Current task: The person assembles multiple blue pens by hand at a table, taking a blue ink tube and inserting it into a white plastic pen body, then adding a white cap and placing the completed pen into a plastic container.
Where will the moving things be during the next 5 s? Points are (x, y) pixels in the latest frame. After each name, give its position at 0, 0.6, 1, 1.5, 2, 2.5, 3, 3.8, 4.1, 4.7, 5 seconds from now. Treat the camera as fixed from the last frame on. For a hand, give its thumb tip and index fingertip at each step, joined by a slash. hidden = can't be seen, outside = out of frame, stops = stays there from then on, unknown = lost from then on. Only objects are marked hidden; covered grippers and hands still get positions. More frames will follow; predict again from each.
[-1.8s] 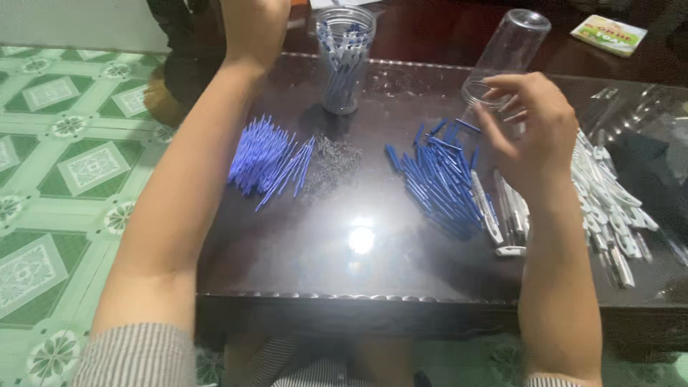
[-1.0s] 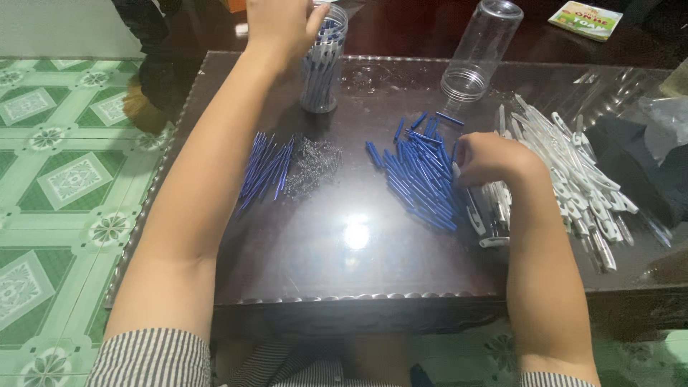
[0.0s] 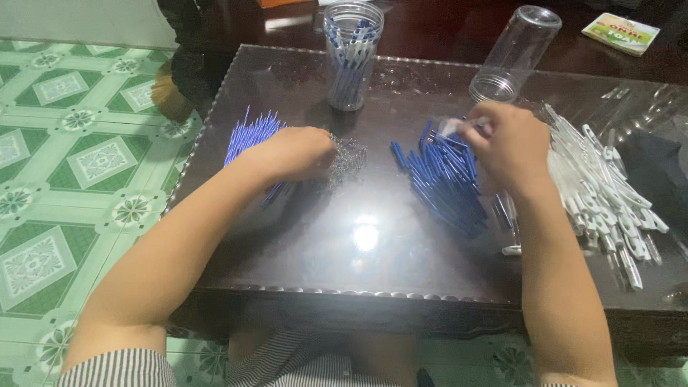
white pen barrel: (464, 126) (454, 107) (418, 130) (404, 150) (402, 154) (398, 149) (400, 146) (389, 132) (412, 120) (403, 129) (398, 138)
left hand: (316, 166)/(323, 166) (350, 169)/(359, 165) (358, 163)/(361, 157) (356, 150)/(361, 141) (354, 164)/(356, 141) (377, 147)/(378, 146) (380, 145)/(383, 149) (355, 128)/(363, 100) (279, 143)/(268, 132) (280, 140)/(264, 135) (274, 139)/(269, 134)
right hand: (457, 125)/(469, 124) (452, 129)/(440, 123) (427, 142)/(418, 135) (407, 161)/(397, 144) (406, 164)/(396, 147) (406, 153)/(395, 140) (410, 150)/(398, 138) (390, 151)/(389, 141) (405, 139)/(409, 122) (406, 147)/(406, 131) (405, 141)/(402, 138)

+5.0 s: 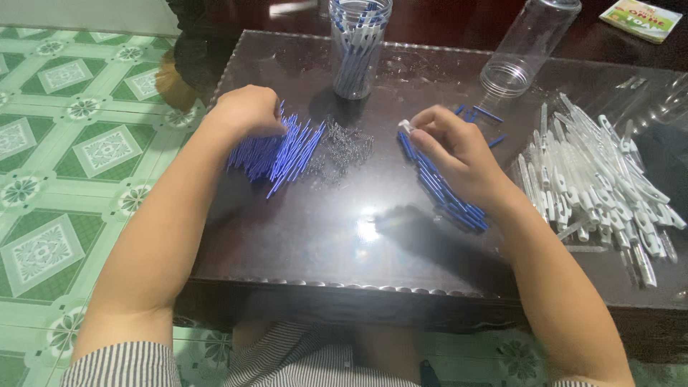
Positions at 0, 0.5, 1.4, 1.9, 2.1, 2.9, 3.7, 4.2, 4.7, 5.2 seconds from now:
white pen barrel: (407, 129) (405, 140) (478, 100) (479, 98) (483, 97) (460, 104) (445, 130) (433, 135) hidden hidden
thin blue ink tube: hidden (391, 134) (435, 67) (437, 72) (437, 72) (411, 86) hidden hidden hidden hidden
dark blue pen plunger: (405, 146) hidden hidden hidden hidden (359, 60) (404, 130) hidden hidden hidden
left hand: (279, 129)/(274, 124) (377, 133)/(384, 124) (415, 172)/(431, 137) (389, 147)/(397, 157) (396, 134)/(395, 134) (352, 50)/(354, 40) (399, 138)/(400, 128) (407, 133)/(404, 128) unknown
right hand: (415, 132)/(412, 130) (406, 147)/(393, 130) (470, 97)/(463, 88) (472, 101)/(463, 93) (476, 99)/(465, 91) (462, 104)/(449, 99) (428, 125)/(427, 102) (417, 129)/(418, 119) (543, 79)/(557, 59) (538, 172)/(536, 169)

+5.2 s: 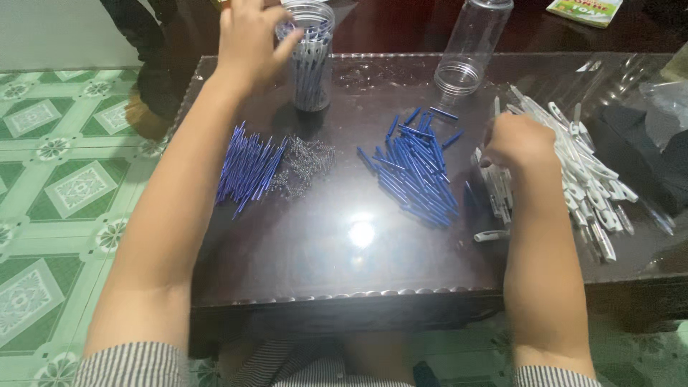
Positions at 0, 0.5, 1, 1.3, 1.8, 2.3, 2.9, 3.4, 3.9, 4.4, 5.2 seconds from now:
white pen barrel: hidden hidden (467, 146) (426, 124) (410, 104) (368, 127) (363, 136) (354, 140) (349, 131) (343, 145) (370, 124)
left hand: (304, 30)/(291, 14) (292, 136)/(289, 132) (270, 175)/(286, 170) (287, 163)/(299, 157) (307, 154)/(311, 141) (307, 152)/(308, 145) (321, 137)/(326, 129) (330, 145)/(333, 131) (308, 114)/(311, 95) (233, 151)/(217, 146) (275, 121)/(269, 121)
right hand: (489, 163)/(488, 160) (458, 164)/(477, 149) (467, 119)/(470, 99) (436, 130)/(414, 97) (403, 112)/(410, 133) (370, 128)/(376, 130) (369, 141)/(363, 132) (367, 143)/(355, 132) (348, 147)/(353, 139) (351, 143)/(341, 151) (374, 130)/(359, 122)

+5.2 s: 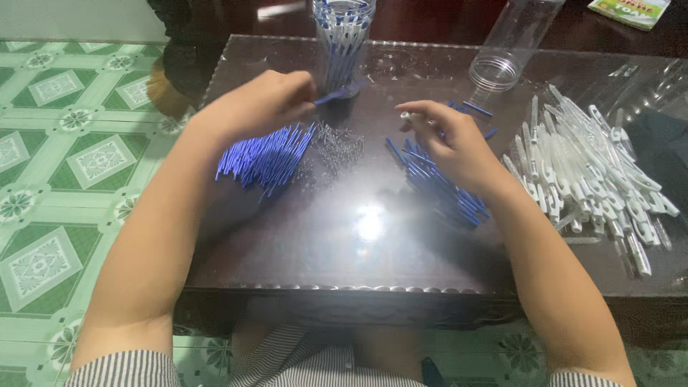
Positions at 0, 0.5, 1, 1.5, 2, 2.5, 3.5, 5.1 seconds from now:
white pen barrel: (410, 117) (410, 127) (438, 115) (439, 114) (439, 105) (423, 124) (408, 137) hidden
thin blue ink tube: (331, 97) (365, 113) (404, 99) (404, 98) (397, 86) (373, 109) hidden hidden
dark blue pen plunger: hidden hidden hidden (393, 169) (344, 83) (344, 80) (373, 135) hidden
left hand: (308, 108)/(302, 107) (329, 106)/(326, 107) (379, 148)/(397, 134) (376, 160)/(380, 160) (348, 95)/(355, 55) (348, 84)/(351, 56) (374, 142)/(376, 137) unknown
right hand: (413, 124)/(397, 114) (408, 134)/(389, 119) (436, 118)/(422, 106) (441, 117)/(428, 104) (440, 102)/(424, 92) (417, 121)/(398, 115) (401, 139)/(384, 113) (511, 167)/(520, 163)

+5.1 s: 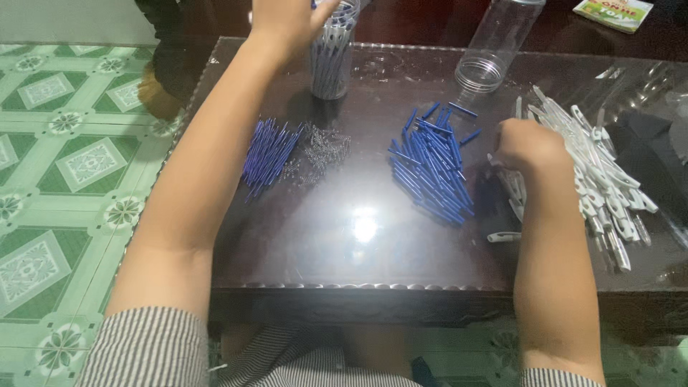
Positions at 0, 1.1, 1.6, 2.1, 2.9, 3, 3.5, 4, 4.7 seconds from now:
white pen barrel: hidden (426, 66) (400, 97) (385, 118) (368, 141) (363, 145) (363, 147) (366, 144) (407, 97)
right hand: (496, 165)/(505, 162) (433, 105)/(425, 98) (410, 108)/(408, 106) (402, 133)/(392, 122) (382, 145)/(370, 143) (378, 149)/(365, 147) (378, 152)/(363, 146) (382, 149)/(364, 148) (413, 100)/(393, 115)

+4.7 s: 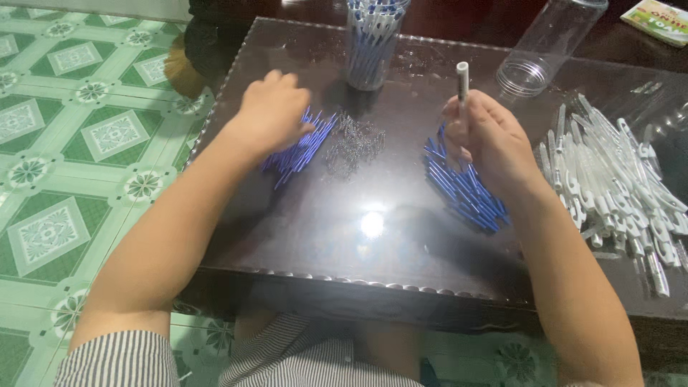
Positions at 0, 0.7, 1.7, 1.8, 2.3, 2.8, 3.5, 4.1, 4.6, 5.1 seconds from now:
white pen barrel: (463, 95) (456, 103) (443, 131) (462, 117) (483, 111) (485, 105) (470, 118) (464, 118) (449, 117) hidden
thin blue ink tube: hidden (322, 100) (405, 123) (424, 104) (446, 95) (442, 88) (425, 103) hidden hidden hidden
dark blue pen plunger: hidden hidden hidden hidden hidden (386, 74) (386, 82) (425, 108) hidden hidden
left hand: (321, 127)/(302, 107) (300, 121)/(292, 119) (388, 130)/(390, 131) (404, 149)/(404, 151) (431, 152)/(433, 156) (400, 86)/(396, 51) (391, 73)/(390, 72) (410, 91)/(414, 120) (425, 103)/(427, 116) unknown
right hand: (470, 99)/(445, 113) (456, 112)/(442, 94) (439, 134)/(422, 121) (458, 124)/(444, 108) (482, 115)/(468, 100) (479, 104)/(467, 97) (467, 113)/(452, 108) (453, 122)/(448, 92) (434, 138)/(454, 84) (607, 68)/(594, 58)

